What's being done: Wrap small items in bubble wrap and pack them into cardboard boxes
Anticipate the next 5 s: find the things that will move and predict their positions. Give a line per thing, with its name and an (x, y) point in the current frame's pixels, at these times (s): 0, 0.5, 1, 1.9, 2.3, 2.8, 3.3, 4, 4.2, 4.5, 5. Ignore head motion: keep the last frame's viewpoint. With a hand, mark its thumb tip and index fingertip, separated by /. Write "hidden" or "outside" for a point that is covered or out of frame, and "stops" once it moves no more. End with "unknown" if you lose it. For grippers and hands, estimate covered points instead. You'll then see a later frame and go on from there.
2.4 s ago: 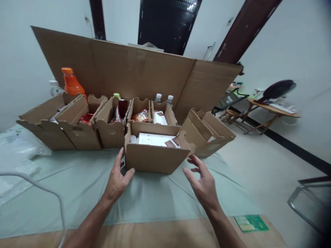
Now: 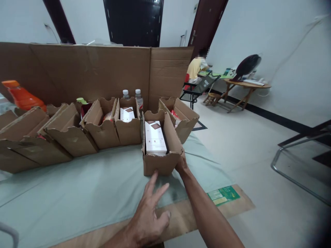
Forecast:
cardboard bin with white carton: (160, 146) (157, 126) (156, 125) (156, 123) stops
cardboard bin with white carton: (128, 123) (128, 123) (128, 123) (128, 123) (128, 123) (126, 121) (84, 168) (98, 168) (102, 166) (98, 155) (100, 155)
narrow bubble wrap strip: hidden hidden hidden hidden hidden hidden hidden (127, 157) (129, 155) (125, 151) (126, 149)
left hand: (163, 214)/(169, 184) (161, 168)/(163, 153) (147, 179)/(150, 166) (112, 180)/(116, 172) (111, 181)/(116, 173) (109, 177)/(113, 171) (50, 198)/(47, 183) (74, 196)/(74, 182) (76, 194)/(74, 184) (74, 180)/(73, 172) (82, 178)/(77, 171)
right hand: (175, 140)/(167, 137) (176, 142)/(168, 143) (171, 143)/(166, 145) (146, 128)/(144, 122) (147, 128)/(145, 124) (127, 121)/(128, 122) outside/(18, 232) (129, 182)/(132, 164) (132, 185)/(135, 167) (127, 170)/(127, 161) (129, 177)/(127, 163)

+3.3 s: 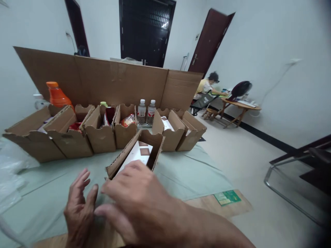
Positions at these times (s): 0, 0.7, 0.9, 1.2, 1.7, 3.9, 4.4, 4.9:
cardboard bin with white carton: (137, 158) (124, 165) (125, 164) (122, 153) (121, 154) (127, 160) (125, 158) (123, 156)
narrow bubble wrap strip: hidden (149, 157) (148, 156) (145, 152) (144, 151) hidden hidden (152, 131)
left hand: (95, 184)/(88, 171) (108, 186)/(104, 175) (108, 185)/(102, 177) (105, 172)/(101, 167) (107, 173)/(101, 167) (103, 176)/(99, 167) unknown
right hand: (104, 201)/(109, 195) (155, 177)/(155, 163) (155, 182)/(155, 167) (149, 168)/(147, 162) (148, 176)/(146, 164) (145, 153)/(146, 155) (147, 154)/(145, 156) (157, 120)/(156, 121)

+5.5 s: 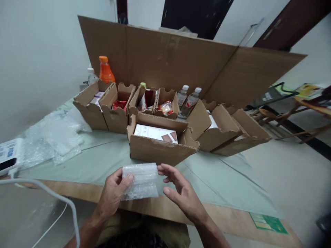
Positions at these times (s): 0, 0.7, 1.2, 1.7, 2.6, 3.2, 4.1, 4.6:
narrow bubble wrap strip: (141, 181) (118, 192) (123, 216) (124, 203) (139, 181) (142, 181) (119, 188) (112, 166)
left hand: (133, 174)/(135, 172) (113, 184)/(116, 181) unknown
right hand: (163, 187)/(160, 167) (151, 179)/(145, 173) (141, 187)/(140, 170) (167, 178)/(168, 180) (148, 188)/(145, 177) (177, 180)/(178, 174) (132, 206)/(130, 195) (128, 188)/(120, 181)

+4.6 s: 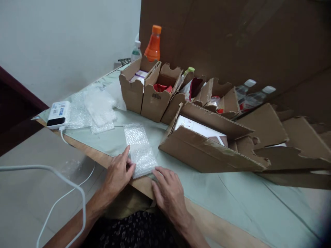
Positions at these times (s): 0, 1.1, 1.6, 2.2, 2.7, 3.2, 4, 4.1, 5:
cardboard bin with white carton: (207, 141) (207, 141) (207, 141) (207, 141) (207, 141) (209, 144) (216, 147) (216, 147) (228, 162)
narrow bubble wrap strip: (140, 152) (138, 160) (137, 154) (152, 188) outside (251, 146) (250, 150) (255, 151) (273, 169)
left hand: (132, 162)/(131, 146) (131, 171)/(134, 161) (126, 159)/(124, 151) (145, 189)/(152, 177) (168, 161)/(160, 142) (175, 153)/(166, 136) (176, 154)/(172, 141) (175, 154)/(172, 142) (173, 167)/(166, 152)
right hand: (158, 181)/(151, 171) (147, 166)/(139, 162) (145, 165)/(140, 158) (155, 200)/(160, 167) outside (260, 147)/(253, 144) (256, 146)/(250, 145) (294, 160)/(281, 155) (245, 203)/(247, 185)

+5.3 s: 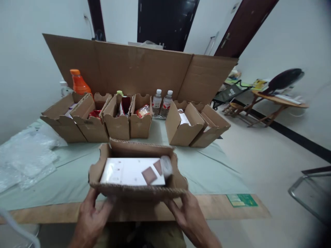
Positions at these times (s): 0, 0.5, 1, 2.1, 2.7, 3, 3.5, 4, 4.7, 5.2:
cardboard bin with white carton: (138, 174) (162, 168) (174, 164) (173, 145) (165, 127) (163, 127) (164, 126) (166, 125) (165, 110) (165, 110)
cardboard bin with snack packet: (141, 117) (141, 117) (141, 117) (141, 117) (141, 117) (141, 117) (141, 117) (141, 117) (142, 116) (155, 169)
narrow bubble wrap strip: (166, 166) (185, 165) (192, 170) (178, 155) hidden hidden hidden hidden hidden hidden
left hand: (114, 191)/(109, 182) (138, 177)/(134, 167) (150, 164)/(139, 149) (159, 153)/(156, 143) (154, 158)/(148, 145) (152, 157)/(147, 147) (151, 160)/(151, 148) (151, 160)/(151, 149) (139, 147)/(135, 141) (113, 173)/(99, 159)
right hand: (171, 195)/(168, 180) (186, 191)/(184, 177) (198, 191)/(202, 174) (175, 169)/(177, 167) (171, 149)/(170, 153) (173, 136)/(171, 124) (165, 132)/(160, 124) (166, 128)/(162, 123) (143, 122)/(143, 120) (185, 194)/(177, 191)

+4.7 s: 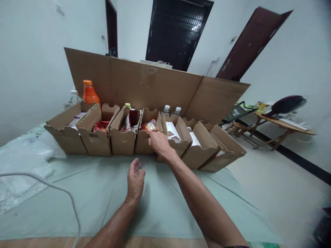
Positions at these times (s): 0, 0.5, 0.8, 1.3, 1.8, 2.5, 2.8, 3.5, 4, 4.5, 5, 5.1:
cardboard bin with snack packet: (148, 132) (165, 206) (173, 212) (161, 164) (162, 160) stops
wide bubble wrap sheet: hidden hidden hidden (45, 146) (45, 146) (32, 142) (57, 161) (133, 243) outside outside (141, 247) (140, 247)
left hand: (143, 168)/(138, 159) (113, 204)/(97, 182) (135, 220)/(126, 191) (137, 192)/(125, 172) (102, 208)/(108, 193) (100, 212)/(104, 194) (69, 205)/(78, 187) (104, 218)/(98, 191) (114, 223)/(114, 225) (107, 227)/(105, 195) (116, 210)/(113, 187) (115, 211)/(112, 187)
right hand: (150, 139)/(149, 137) outside/(196, 244) outside/(210, 229) (187, 187)/(186, 176) unknown

